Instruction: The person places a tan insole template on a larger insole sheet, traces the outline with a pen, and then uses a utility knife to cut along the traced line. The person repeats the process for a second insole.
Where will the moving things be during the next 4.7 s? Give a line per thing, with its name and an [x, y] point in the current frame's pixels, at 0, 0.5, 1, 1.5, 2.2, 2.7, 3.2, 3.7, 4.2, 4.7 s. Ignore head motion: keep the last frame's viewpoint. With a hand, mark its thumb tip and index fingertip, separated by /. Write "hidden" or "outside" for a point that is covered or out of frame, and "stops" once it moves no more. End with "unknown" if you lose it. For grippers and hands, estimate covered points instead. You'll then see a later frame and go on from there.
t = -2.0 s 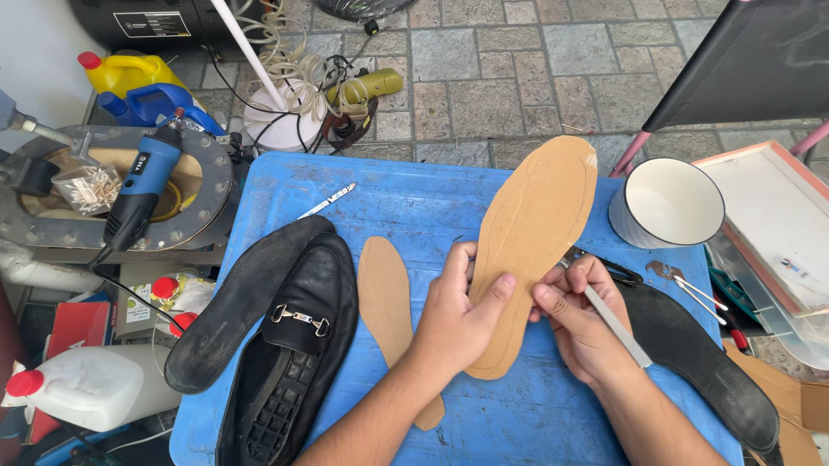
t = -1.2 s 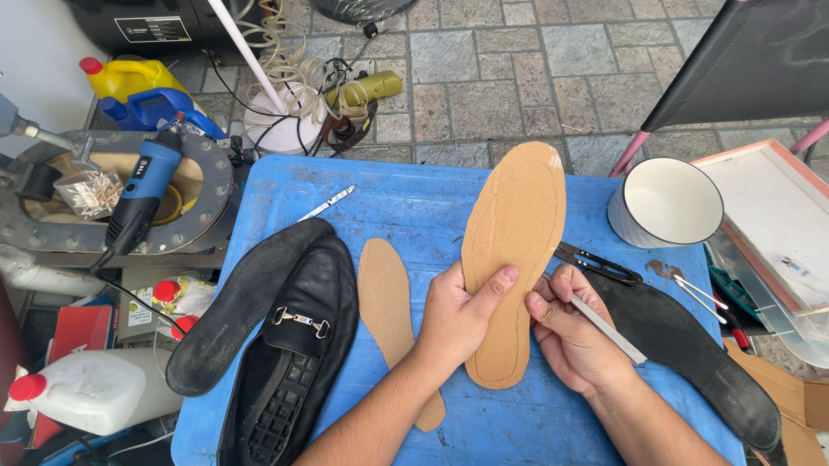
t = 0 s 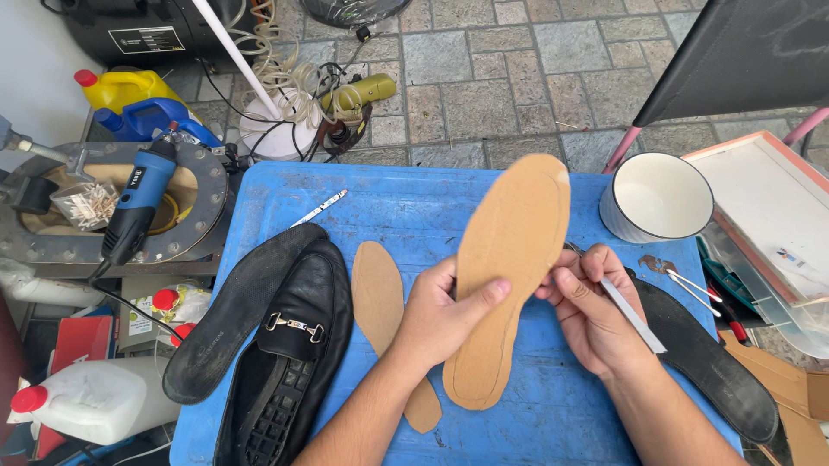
large tan cardboard insole with traced outline: [505, 272] [490, 318] [495, 331] [481, 349] [471, 364] [497, 329] [483, 284] [471, 372] [474, 385] [474, 383]
slim metal utility knife: [627, 309] [597, 323] [605, 316] [613, 307] [613, 304] [607, 315] [641, 306] [571, 317] [600, 291] [559, 268]
left hand: [502, 284]/[501, 269] [486, 272]/[490, 264] [505, 278]/[508, 271] [510, 304]/[508, 283] [514, 306]/[512, 296] [465, 249]/[463, 232] [403, 231]/[366, 204] [498, 322]/[471, 303] [506, 327]/[477, 299] [509, 325]/[469, 295]
right hand: [564, 268]/[587, 270] [533, 294]/[565, 292] [539, 289]/[567, 295] [551, 275]/[578, 280] [552, 272]/[575, 280] [547, 286]/[568, 288] [561, 291]/[604, 279] [515, 298]/[555, 285] [547, 279]/[543, 257] [525, 283]/[522, 272]

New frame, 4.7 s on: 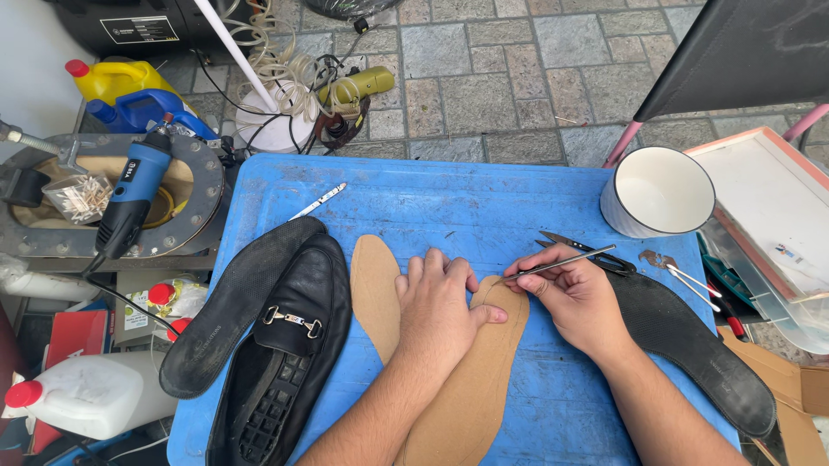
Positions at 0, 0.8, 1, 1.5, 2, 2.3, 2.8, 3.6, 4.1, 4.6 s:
large tan cardboard insole with traced outline: [474, 378] [474, 379] [473, 379] [474, 377] [482, 376] [509, 307] [507, 302] stops
slim metal utility knife: [560, 263] [560, 264] [561, 262] [566, 262] [576, 290] [573, 290] [581, 290] [592, 292] [586, 325] [581, 338]
left hand: [509, 320]/[469, 290] [509, 319]/[500, 273] [510, 319]/[501, 273] [509, 319]/[501, 275] [509, 312]/[500, 280] [529, 354]/[499, 311] [525, 347]/[497, 316] [523, 345]/[498, 313] [522, 340]/[499, 312] [518, 340]/[499, 317]
right hand: [526, 277]/[522, 267] [522, 278]/[521, 274] [524, 276]/[523, 270] [533, 274]/[532, 269] [533, 289]/[542, 288] [534, 296]/[534, 291] [535, 293]/[544, 294] [545, 297]/[552, 296] [543, 311]/[555, 311] [540, 315]/[554, 319]

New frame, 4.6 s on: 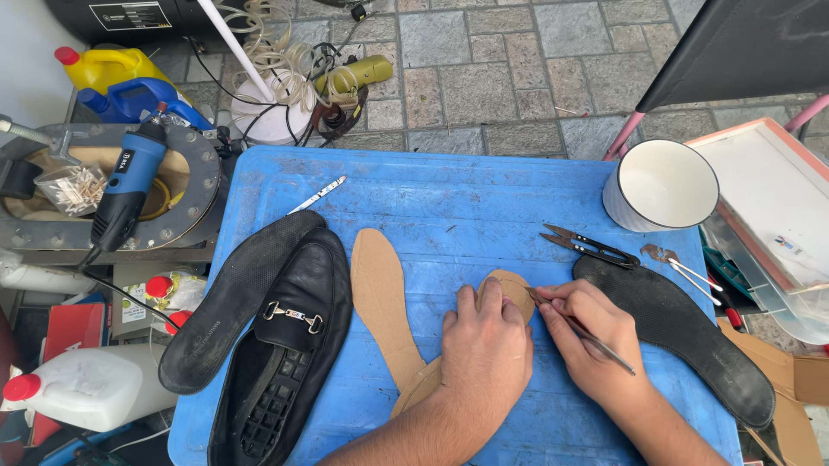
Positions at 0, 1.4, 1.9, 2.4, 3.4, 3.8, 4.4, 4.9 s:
large tan cardboard insole with traced outline: [510, 293] [491, 338] [501, 349] [502, 349] [498, 351] [497, 351] [484, 337] [495, 296]
slim metal utility knife: [586, 334] [544, 289] [541, 284] [536, 295] [533, 319] [533, 323] [534, 304] [534, 271]
left hand: [521, 335]/[502, 312] [497, 293]/[478, 252] [496, 293]/[479, 243] [497, 294]/[478, 245] [494, 293]/[476, 246] [495, 296]/[477, 248] [491, 283]/[467, 229] [507, 306]/[472, 239]
right hand: [544, 310]/[558, 314] [514, 263]/[526, 272] [510, 259]/[522, 266] [508, 268]/[517, 274] [507, 288]/[517, 294] [509, 292]/[517, 300] [507, 277]/[521, 288] [507, 248]/[522, 256]

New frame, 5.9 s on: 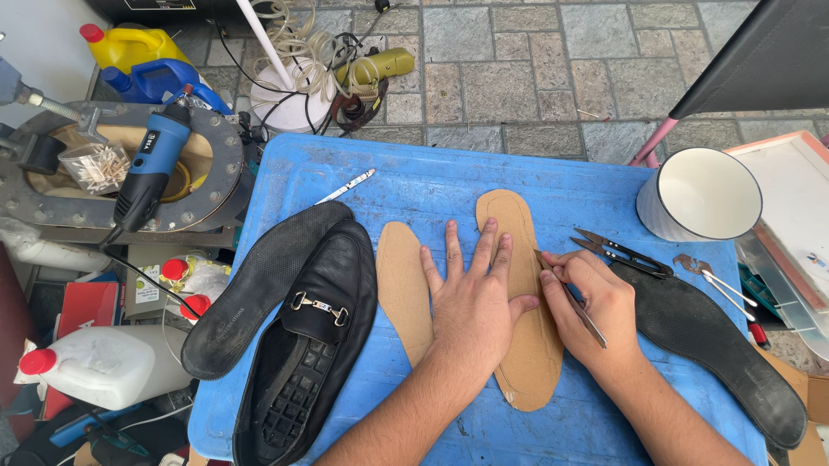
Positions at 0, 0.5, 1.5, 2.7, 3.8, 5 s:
large tan cardboard insole with traced outline: [523, 295] [522, 295] [524, 295] [521, 245] [518, 242] [501, 243]
slim metal utility knife: [573, 302] [578, 321] [597, 358] [597, 297] [599, 329] [604, 310]
left hand: [536, 303]/[501, 237] [535, 302]/[500, 235] [536, 303]/[502, 236] [549, 317]/[532, 253] [549, 305]/[532, 247] [555, 323]/[534, 259]
right hand: [547, 273]/[559, 281] [550, 290]/[561, 299] [563, 323]/[577, 330] [568, 277]/[580, 277] [571, 295]/[584, 308] [570, 282]/[584, 291]

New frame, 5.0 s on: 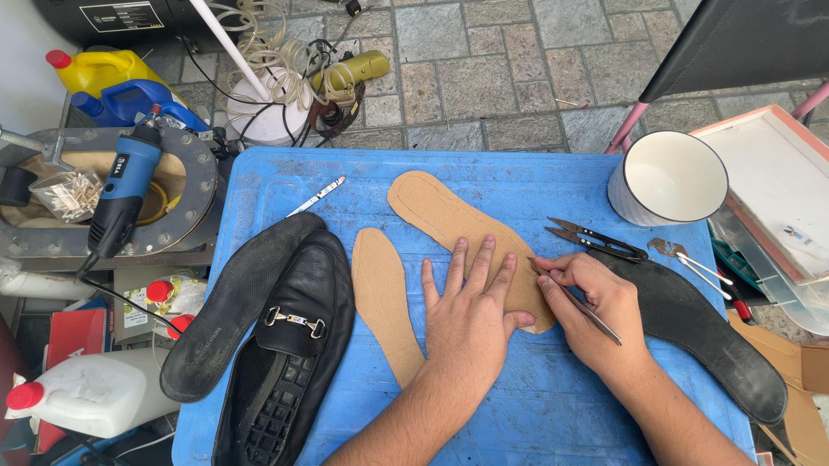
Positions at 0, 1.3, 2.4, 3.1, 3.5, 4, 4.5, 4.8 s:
large tan cardboard insole with traced outline: [474, 243] [477, 245] [470, 245] [476, 244] [484, 251] [480, 249] [465, 344] [462, 348]
slim metal utility knife: [578, 304] [585, 330] [611, 322] [600, 345] [617, 342] [626, 325] [617, 325] [617, 336]
small tan insole template: [390, 321] [390, 321] [390, 321] [390, 321] [390, 321] [410, 351] [390, 326] [390, 326]
left hand: [532, 320]/[508, 257] [532, 321]/[510, 257] [531, 318]/[495, 251] [531, 306]/[495, 251] [520, 303]/[482, 225] [507, 305]/[492, 216] [548, 362]/[534, 292] [554, 343]/[546, 287]
right hand: [543, 279]/[557, 286] [553, 303]/[568, 311] [571, 300]/[584, 302] [567, 313]/[582, 323] [579, 313]/[589, 319] [587, 295]/[598, 301] [575, 305]/[584, 305] [575, 310]/[587, 313]

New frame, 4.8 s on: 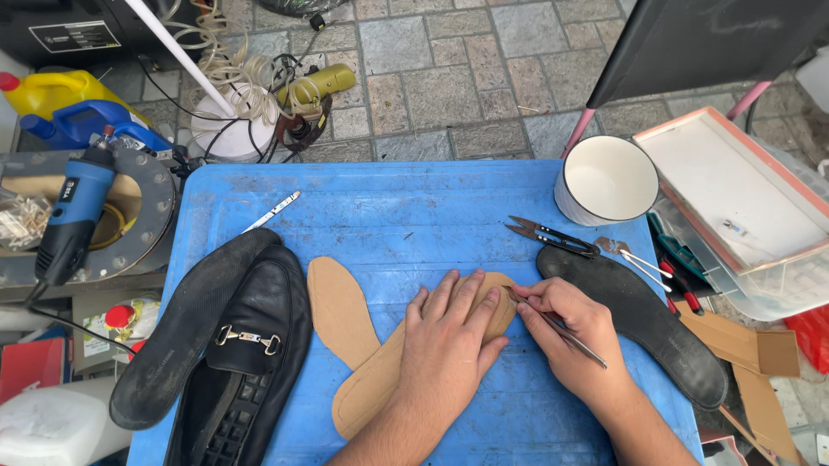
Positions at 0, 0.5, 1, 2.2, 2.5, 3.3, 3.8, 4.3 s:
large tan cardboard insole with traced outline: [417, 352] [416, 351] [415, 353] [446, 351] [454, 349] [465, 364] [469, 366] [473, 327]
slim metal utility knife: [561, 330] [548, 344] [558, 348] [534, 272] [535, 274] [517, 298] [518, 297] [545, 257]
left hand: [504, 341]/[494, 288] [503, 338]/[492, 288] [503, 341]/[491, 287] [433, 264]/[442, 267] [429, 261]/[442, 266] [437, 266]/[442, 279] [436, 273]/[451, 285] [438, 266]/[450, 273]
right hand: [523, 308]/[533, 310] [516, 315]/[529, 322] [523, 321]/[537, 328] [491, 275]/[476, 284] [495, 277]/[477, 285] [467, 333]/[460, 309] [470, 336]/[460, 315] [501, 274]/[492, 266]

